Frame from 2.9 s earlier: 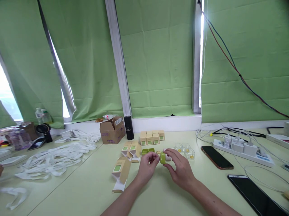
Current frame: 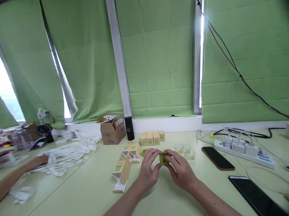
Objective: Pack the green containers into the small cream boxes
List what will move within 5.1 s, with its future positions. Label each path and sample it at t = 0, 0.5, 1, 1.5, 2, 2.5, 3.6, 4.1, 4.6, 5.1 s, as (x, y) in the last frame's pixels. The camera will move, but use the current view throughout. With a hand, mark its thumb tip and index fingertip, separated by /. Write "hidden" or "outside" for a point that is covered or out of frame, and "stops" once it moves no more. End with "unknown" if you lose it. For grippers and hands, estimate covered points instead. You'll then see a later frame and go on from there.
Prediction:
green square cap: (164, 158) (164, 157) (164, 157) (163, 158) (165, 158) (165, 162) (158, 152) (157, 152) (158, 153) (159, 154)
white inner cap insert: hidden hidden (170, 159) hidden hidden hidden (167, 152) (168, 150) (168, 153) (167, 153)
left hand: (160, 162)/(163, 154) (160, 162)/(162, 153) (161, 161)/(161, 152) (158, 156)/(158, 164) (160, 162)/(160, 150) (165, 170)/(167, 156) (158, 155)/(157, 147) (156, 152)/(157, 149) (158, 154)/(159, 149) (158, 155)/(159, 149)
right hand: (169, 163)/(163, 157) (169, 162)/(161, 158) (169, 166)/(165, 154) (170, 163)/(162, 154) (168, 162)/(164, 150) (170, 159)/(167, 148) (170, 153)/(169, 152) (171, 152)/(168, 151) (169, 155)/(168, 151) (167, 154)/(166, 150)

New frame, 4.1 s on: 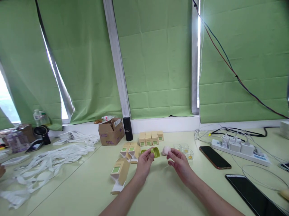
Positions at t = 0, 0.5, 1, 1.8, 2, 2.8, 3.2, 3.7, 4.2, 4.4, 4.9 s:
green square cap: (155, 152) (156, 153) (157, 154) (159, 157) (159, 157) (160, 156) (158, 154) (158, 156) stops
white inner cap insert: (166, 151) (166, 153) (165, 154) (163, 157) (163, 157) (163, 157) (161, 156) (162, 160) stops
left hand: (155, 153)/(156, 149) (156, 154)/(157, 149) (156, 155)/(157, 150) (161, 158)/(158, 153) (162, 160)/(158, 155) (161, 163)/(160, 150) (161, 158)/(159, 149) (162, 159)/(163, 152) (163, 158)/(162, 152) (163, 158)/(162, 151) (165, 161)/(164, 152)
right hand: (169, 152)/(166, 151) (167, 155)/(167, 151) (165, 154)/(164, 150) (162, 156)/(160, 152) (162, 157)/(160, 153) (162, 156)/(162, 156) (162, 158)/(163, 156) (166, 162)/(158, 154) stops

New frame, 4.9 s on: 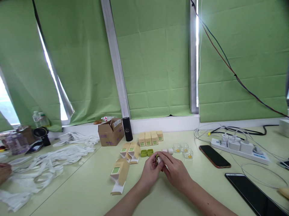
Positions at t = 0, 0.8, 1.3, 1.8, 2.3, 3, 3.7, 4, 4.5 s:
green square cap: (157, 158) (157, 158) (160, 156) (163, 157) (160, 157) (152, 149) stops
white inner cap insert: (160, 160) (160, 159) (163, 153) (164, 155) (166, 157) (156, 152) stops
clear glass container: (189, 155) (189, 155) (189, 155) (189, 155) (189, 155) (187, 155) (163, 166) (164, 166) (165, 168)
left hand: (165, 161)/(163, 152) (163, 160)/(162, 152) (153, 154)/(154, 148) (156, 163)/(162, 153) (158, 162)/(159, 153) (153, 152)/(154, 151) stops
right hand: (165, 163)/(157, 154) (164, 164)/(158, 153) (163, 158)/(164, 150) (166, 152)/(164, 154) (168, 153)/(165, 160) (192, 154)/(189, 153) (171, 170)/(165, 163) (170, 173)/(164, 158) (166, 173)/(159, 160)

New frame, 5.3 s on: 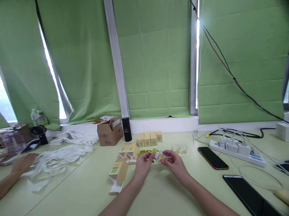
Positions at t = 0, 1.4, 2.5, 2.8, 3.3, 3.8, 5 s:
green square cap: (154, 152) (158, 154) (159, 154) (159, 154) (163, 152) (158, 155) (160, 165)
clear glass container: (162, 158) (163, 156) (160, 159) (160, 160) (164, 157) (161, 159) (160, 171)
left hand: (155, 153)/(155, 156) (158, 157)/(154, 153) (157, 156)/(154, 151) (157, 157)/(155, 153) (153, 153)/(153, 152) (159, 159)/(156, 151) (160, 173)/(160, 162)
right hand: (162, 160)/(163, 154) (163, 157)/(164, 152) (162, 160)/(162, 150) (161, 160)/(161, 152) (169, 154)/(165, 150) (163, 158)/(164, 149) (172, 160)/(170, 150)

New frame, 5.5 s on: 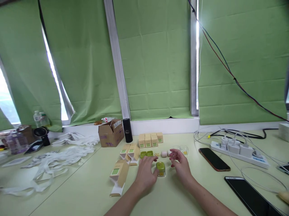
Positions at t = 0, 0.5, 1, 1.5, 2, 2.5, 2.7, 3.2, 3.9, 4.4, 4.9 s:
small cream box with green label: (119, 174) (119, 174) (124, 166) (157, 146) (167, 153) (160, 164) (158, 156) stops
left hand: (157, 170)/(158, 160) (132, 158)/(130, 150) (123, 172)/(123, 160) (156, 155)/(155, 149) (155, 163)/(156, 153) (153, 164)/(155, 153) (155, 163)/(152, 150) (153, 156)/(148, 148) (157, 163)/(157, 154) (156, 160)/(156, 152) (156, 159)/(156, 151)
right hand: (171, 159)/(171, 151) (172, 157)/(172, 151) (172, 155)/(171, 150) (162, 160)/(163, 150) (167, 158)/(168, 147) (169, 165)/(163, 154) (167, 163)/(167, 150) (165, 161)/(166, 149) (167, 157)/(162, 152) (167, 160)/(162, 151) (165, 162)/(162, 151)

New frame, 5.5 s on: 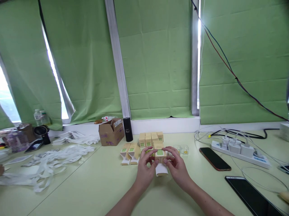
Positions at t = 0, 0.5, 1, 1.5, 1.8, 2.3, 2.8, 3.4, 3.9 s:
left hand: (158, 159)/(158, 152) (157, 162)/(158, 150) (163, 169)/(157, 147) (158, 161)/(155, 148) (157, 160)/(154, 149) (157, 159)/(154, 150) (158, 159)/(155, 150) (157, 158)/(155, 152) (155, 157)/(155, 149)

